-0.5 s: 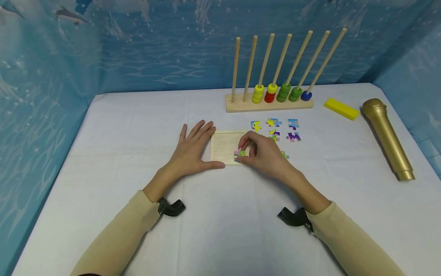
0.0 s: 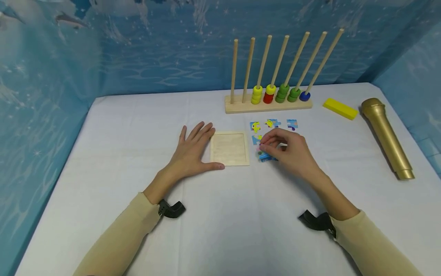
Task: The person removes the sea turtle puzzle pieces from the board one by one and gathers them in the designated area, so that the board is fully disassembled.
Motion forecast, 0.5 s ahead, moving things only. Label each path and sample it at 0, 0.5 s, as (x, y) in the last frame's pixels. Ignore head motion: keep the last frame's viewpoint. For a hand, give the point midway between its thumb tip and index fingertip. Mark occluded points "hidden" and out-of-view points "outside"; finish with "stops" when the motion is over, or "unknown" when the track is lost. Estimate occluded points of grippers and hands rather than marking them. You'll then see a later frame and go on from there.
pink and green puzzle piece: (266, 147) (301, 155)
right hand: (269, 146) (308, 147)

